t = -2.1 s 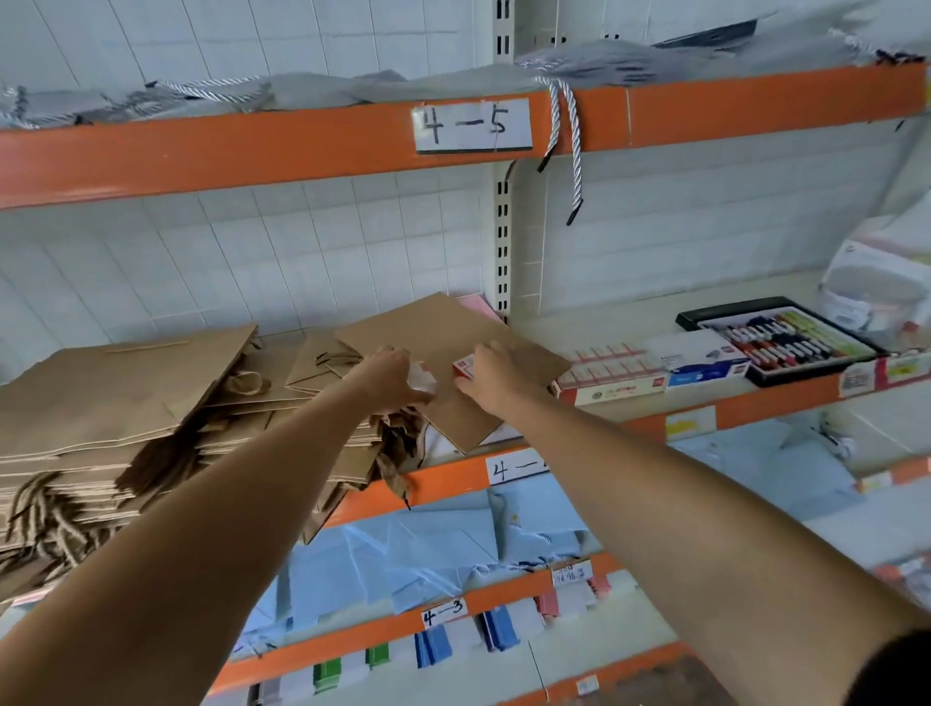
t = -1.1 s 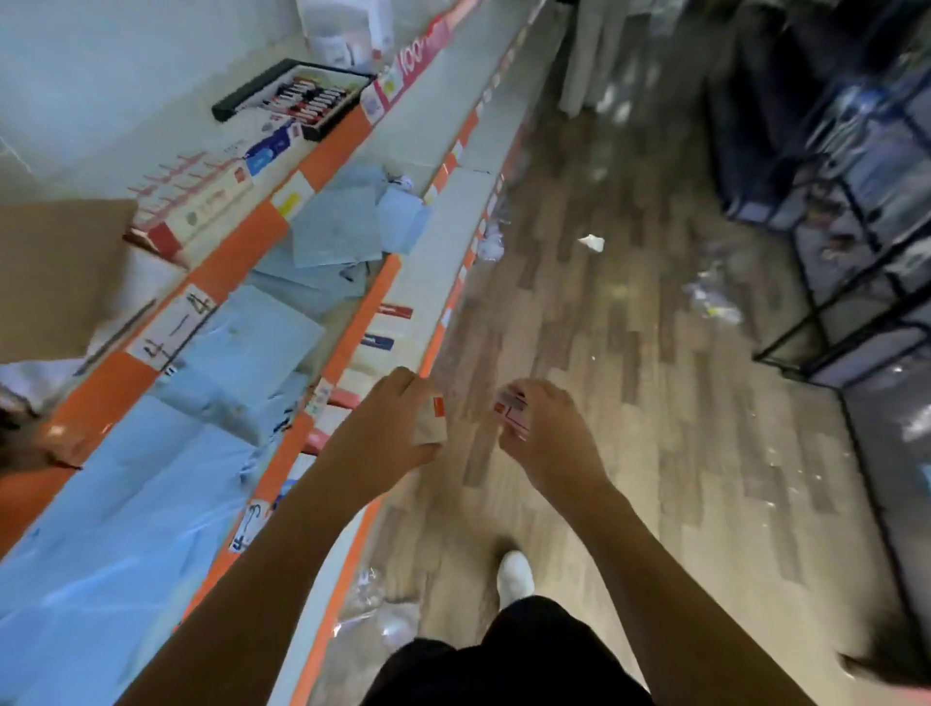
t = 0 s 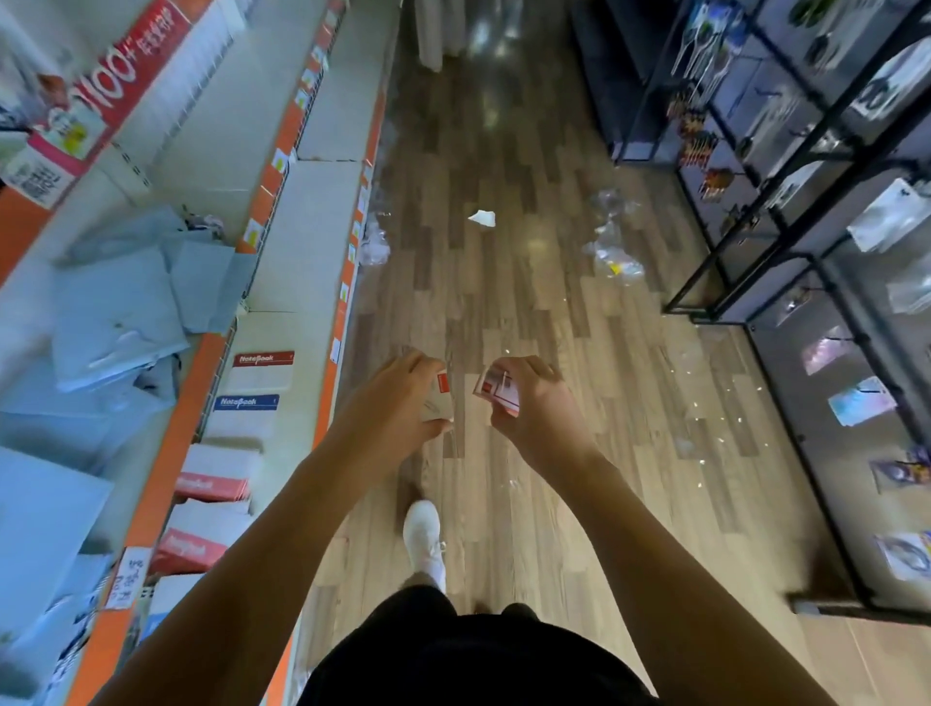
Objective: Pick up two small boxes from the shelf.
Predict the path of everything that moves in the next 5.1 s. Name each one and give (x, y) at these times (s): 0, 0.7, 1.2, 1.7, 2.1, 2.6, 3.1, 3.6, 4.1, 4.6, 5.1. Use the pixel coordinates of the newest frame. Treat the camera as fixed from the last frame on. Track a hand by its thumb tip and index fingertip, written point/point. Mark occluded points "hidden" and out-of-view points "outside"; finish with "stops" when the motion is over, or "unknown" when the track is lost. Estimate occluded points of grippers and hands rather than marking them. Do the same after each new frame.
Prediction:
small white and red box: (438, 396) (425, 214) (487, 110) (482, 41) outside outside outside outside outside outside outside
flat red and white staple box: (498, 389) (485, 250) (519, 153) (517, 88) (505, 32) outside outside outside outside outside outside
left hand: (457, 418)/(442, 363) (436, 253)/(434, 220) (493, 154)/(487, 123) (489, 79)/(486, 58) (475, 27)/(472, 12) outside outside outside outside outside outside
right hand: (499, 413)/(497, 372) (482, 261)/(479, 229) (519, 160)/(514, 133) (512, 90)/(510, 70) (502, 32)/(502, 14) outside outside outside outside outside outside

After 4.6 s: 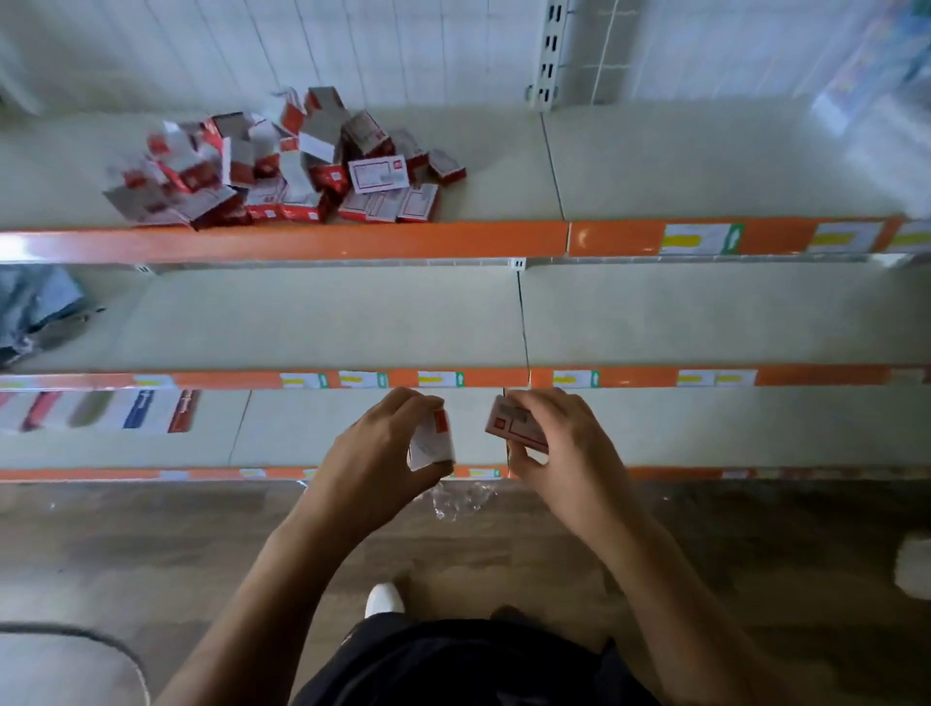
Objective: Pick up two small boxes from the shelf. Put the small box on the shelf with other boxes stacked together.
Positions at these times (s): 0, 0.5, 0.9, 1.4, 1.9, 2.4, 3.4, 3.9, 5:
small white and red box: (431, 438) (359, 378) (349, 280) (427, 166) (284, 175) (26, 225) outside stops
flat red and white staple box: (516, 424) (451, 379) (442, 293) (516, 178) (523, 192) stops
small white and red box: hidden hidden hidden hidden hidden hidden hidden (108, 179) outside
small white and red box: hidden hidden hidden hidden hidden hidden (60, 129) (118, 148) outside
left hand: (448, 464)/(442, 404) (375, 404)/(374, 342) (363, 309)/(365, 253) (445, 193)/(445, 133) (312, 195)/(285, 136) (59, 241)/(19, 200) (5, 171)/outside (102, 189)/(118, 162) outside
right hand: (516, 449)/(513, 399) (442, 400)/(439, 351) (424, 312)/(433, 260) (513, 186)/(515, 160) (351, 134)/(342, 106) (120, 214)/(102, 192) (1, 174)/(11, 158) (136, 170)/(133, 134) outside

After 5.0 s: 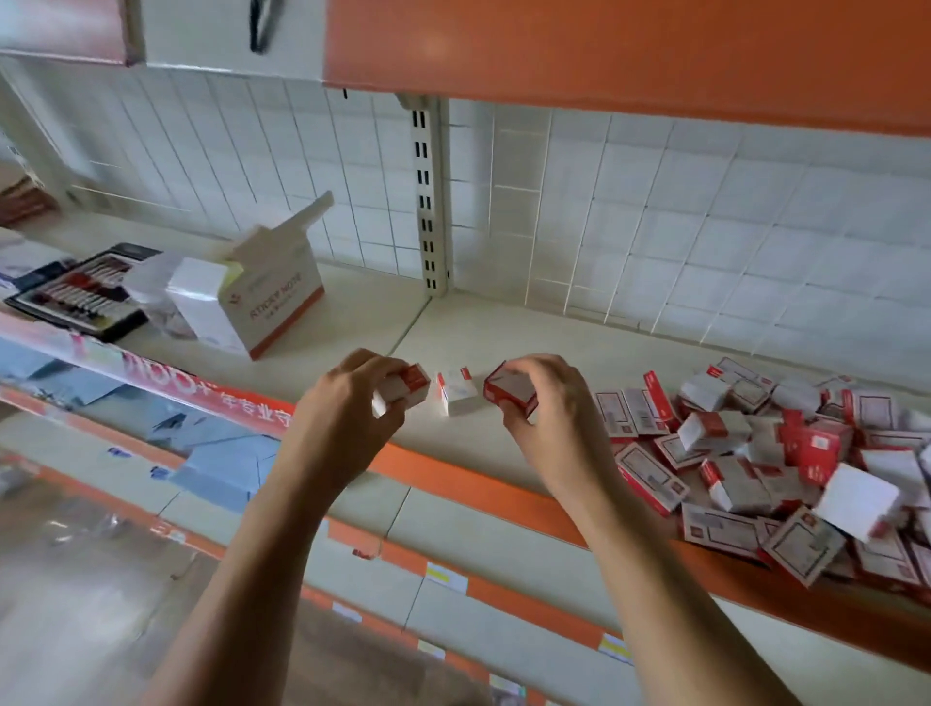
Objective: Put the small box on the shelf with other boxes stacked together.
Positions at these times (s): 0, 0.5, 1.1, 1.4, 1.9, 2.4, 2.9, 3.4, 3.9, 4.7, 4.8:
small white and red box: (403, 387) (414, 407) (439, 382) (407, 377) stops
small white and red box: (511, 389) (499, 404) (481, 397) (484, 379) stops
small white and red box: (713, 431) (713, 431) (713, 431) (713, 431) (713, 431) (718, 429) (700, 426) (486, 398) (435, 416) (434, 412) (433, 403)
small white and red box: (857, 501) (857, 501) (857, 501) (857, 501) (857, 501) (856, 500) (858, 472) (564, 404) (493, 424) (479, 413) (478, 405)
left hand: (397, 406)/(409, 369) (426, 419)/(422, 393) (437, 390)/(441, 368) (574, 443)/(583, 417) (711, 457)/(722, 418) (741, 444)/(729, 431) (711, 443)/(716, 414) (482, 413)/(492, 381) (423, 432)/(431, 405) (434, 424)/(434, 390) (434, 413)/(433, 383)
right hand: (506, 407)/(509, 371) (483, 416)/(497, 396) (483, 414)/(491, 386) (614, 461)/(627, 438) (773, 511)/(778, 487) (851, 518)/(899, 487) (845, 477)/(894, 445) (556, 414)/(566, 374) (495, 442)/(479, 394) (473, 423)/(482, 400) (469, 411)/(481, 392)

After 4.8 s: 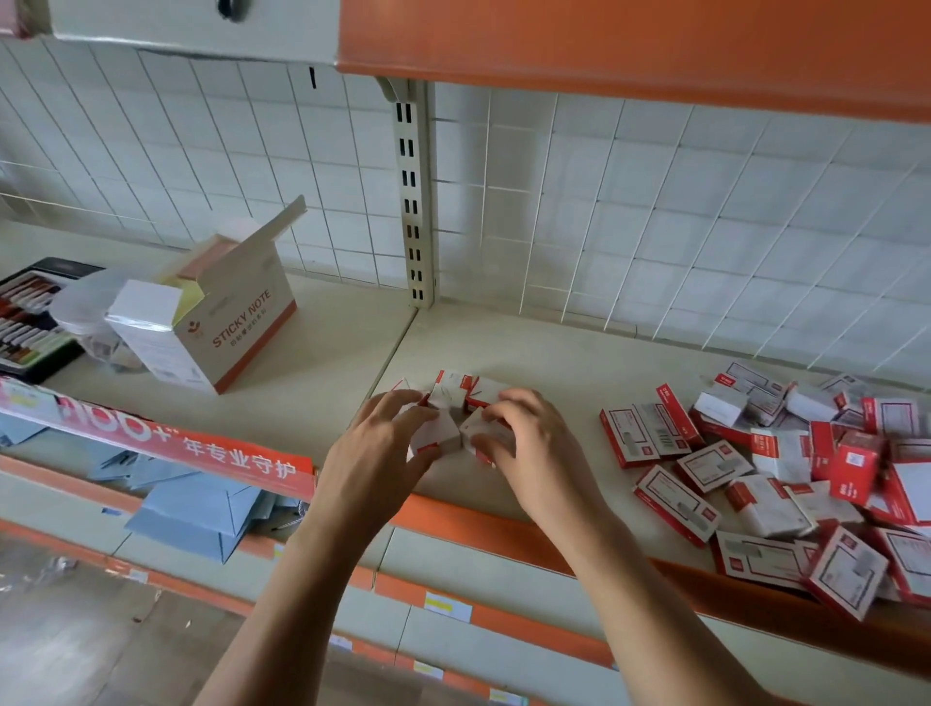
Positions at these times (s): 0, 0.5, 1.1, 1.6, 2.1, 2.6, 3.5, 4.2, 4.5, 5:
flat red and white staple box: (676, 504) (670, 507) (662, 511) (610, 480) (549, 454) (431, 436) (858, 489) outside outside outside
flat red and white staple box: (713, 466) (713, 466) (713, 466) (677, 495) (630, 483) (537, 421) outside outside outside outside
left hand: (440, 446)/(435, 411) (560, 447)/(564, 411) (676, 538)/(692, 491) (633, 507)/(635, 453) (568, 480)/(568, 429) (441, 465)/(443, 413) (917, 541)/(925, 476) outside outside outside
right hand: (479, 441)/(488, 418) (611, 442)/(615, 415) (752, 508)/(755, 472) (692, 509)/(681, 473) (623, 502)/(623, 457) (526, 442)/(531, 407) outside outside outside outside

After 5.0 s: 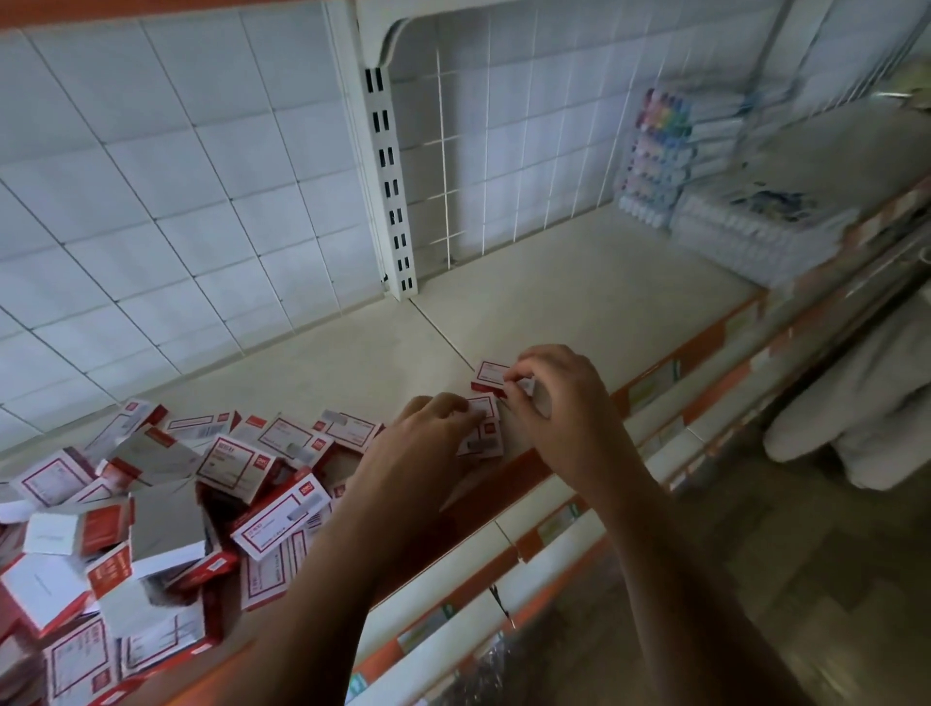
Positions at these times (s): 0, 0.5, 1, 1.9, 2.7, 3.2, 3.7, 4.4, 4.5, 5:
flat red and white staple box: (500, 378) (515, 361) stops
small white and red box: (76, 530) (76, 530) (67, 531) (52, 535) outside outside outside outside stops
left hand: (489, 451)/(495, 398) (498, 453)/(488, 379) (152, 558)/(152, 515) outside outside outside outside outside outside outside
right hand: (508, 385)/(511, 372) (517, 397)/(519, 383) (218, 493)/(226, 444) outside outside outside outside outside outside outside

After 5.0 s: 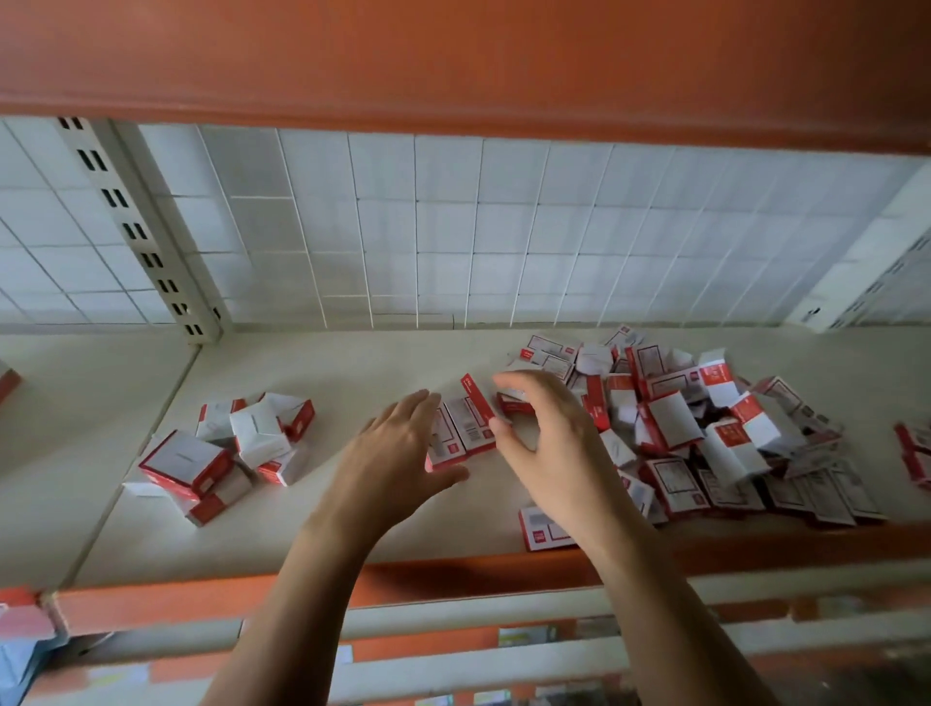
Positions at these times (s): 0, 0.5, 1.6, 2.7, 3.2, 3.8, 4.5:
flat red and white staple box: (442, 438) (402, 433) (780, 420) outside outside stops
flat red and white staple box: (477, 397) (475, 397) (838, 418) outside outside stops
flat red and white staple box: (796, 405) (796, 405) (796, 405) (796, 405) (796, 405) (792, 403) (810, 378)
left hand: (473, 461)/(441, 380) (431, 454)/(398, 376) (805, 479)/(789, 384) outside outside (814, 469)/(770, 405) (814, 437)/(780, 381)
right hand: (496, 418)/(499, 379) (465, 399)/(480, 382) (863, 429)/(873, 397) outside outside (801, 422)/(798, 380) (832, 404)/(839, 361)

